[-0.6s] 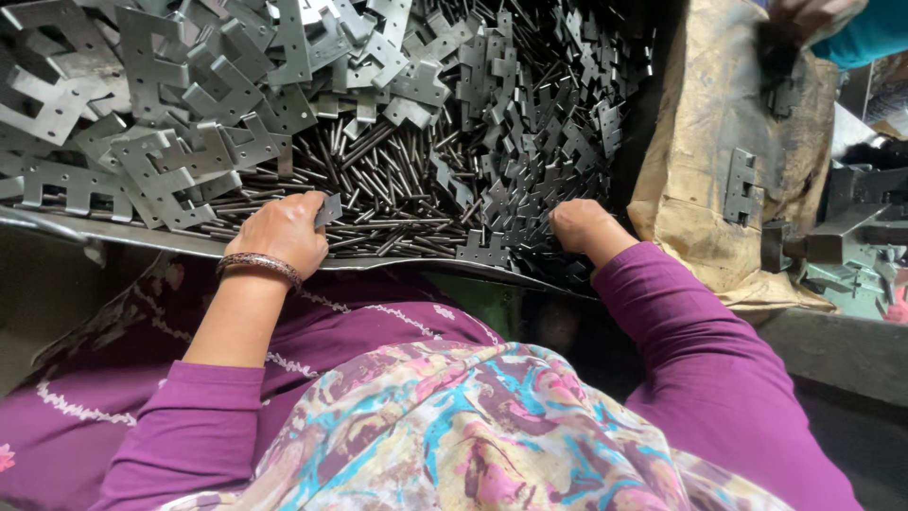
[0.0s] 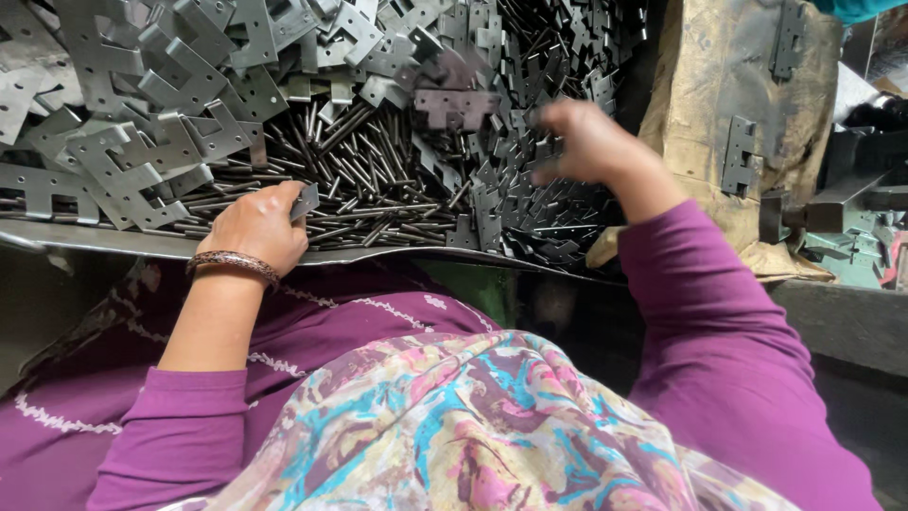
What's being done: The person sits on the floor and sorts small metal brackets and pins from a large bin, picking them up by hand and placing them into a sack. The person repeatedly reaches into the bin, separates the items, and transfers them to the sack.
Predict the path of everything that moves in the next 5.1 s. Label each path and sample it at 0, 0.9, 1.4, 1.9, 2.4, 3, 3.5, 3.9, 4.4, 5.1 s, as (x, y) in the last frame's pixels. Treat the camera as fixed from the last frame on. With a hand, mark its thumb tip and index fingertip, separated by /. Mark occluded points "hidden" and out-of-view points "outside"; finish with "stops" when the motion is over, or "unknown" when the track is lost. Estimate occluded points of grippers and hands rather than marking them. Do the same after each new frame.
small steel hinge plate: (304, 203) (311, 205) (311, 208) (314, 211) (301, 212) (332, 197) (0, 259) (44, 202) (117, 231) (253, 169)
bent metal wire loop: (23, 241) (23, 241) (23, 241) (23, 241) (23, 241) (74, 203) (102, 183) (118, 170) (80, 210) (366, 179)
dark notched hinge plate: (454, 108) (478, 124) stops
left hand: (294, 218)/(300, 192) (312, 215)/(308, 192) (310, 217)/(308, 197) (317, 219)/(312, 200) (311, 222)/(301, 198) (320, 213)/(323, 195) (15, 230)/(33, 215) (77, 180)/(101, 183) (173, 227)/(167, 209) (322, 223)/(344, 195)
right hand: (541, 189)/(535, 139) (564, 236)/(557, 227) (555, 233)/(557, 232) (570, 251)/(564, 245) (569, 165)/(554, 147) (479, 108)/(472, 79) (194, 211)/(151, 208) (257, 213)/(218, 198) (276, 216)/(214, 141) (355, 243)/(344, 227)

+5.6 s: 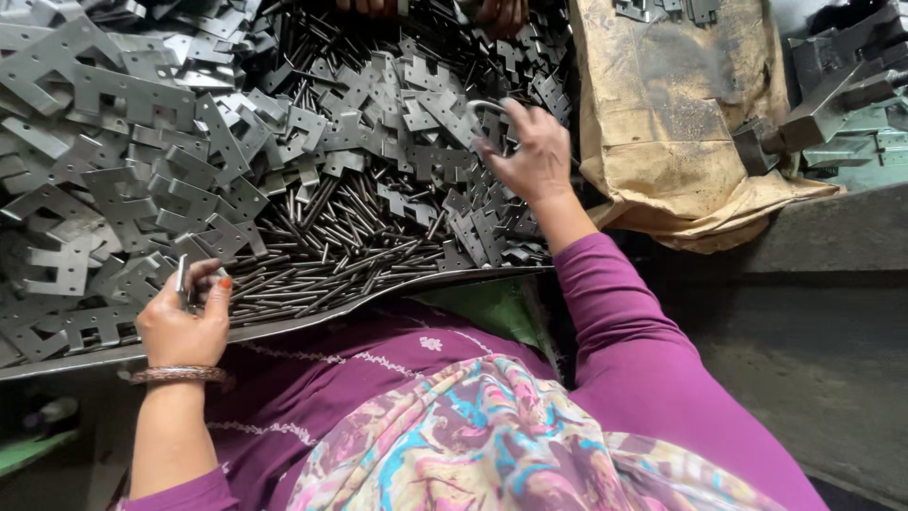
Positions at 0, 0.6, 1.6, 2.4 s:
small steel hinge plate: (183, 280) (222, 298) (206, 313) (189, 279)
bent metal wire loop: (490, 125) (545, 133) (542, 105) hidden
left hand: (226, 275)/(213, 259) (235, 294)/(215, 287) (231, 304)/(214, 297) (226, 270)/(221, 258)
right hand: (478, 139)/(507, 105) (532, 136)/(566, 130) (531, 107)/(563, 88) (498, 98)/(514, 86)

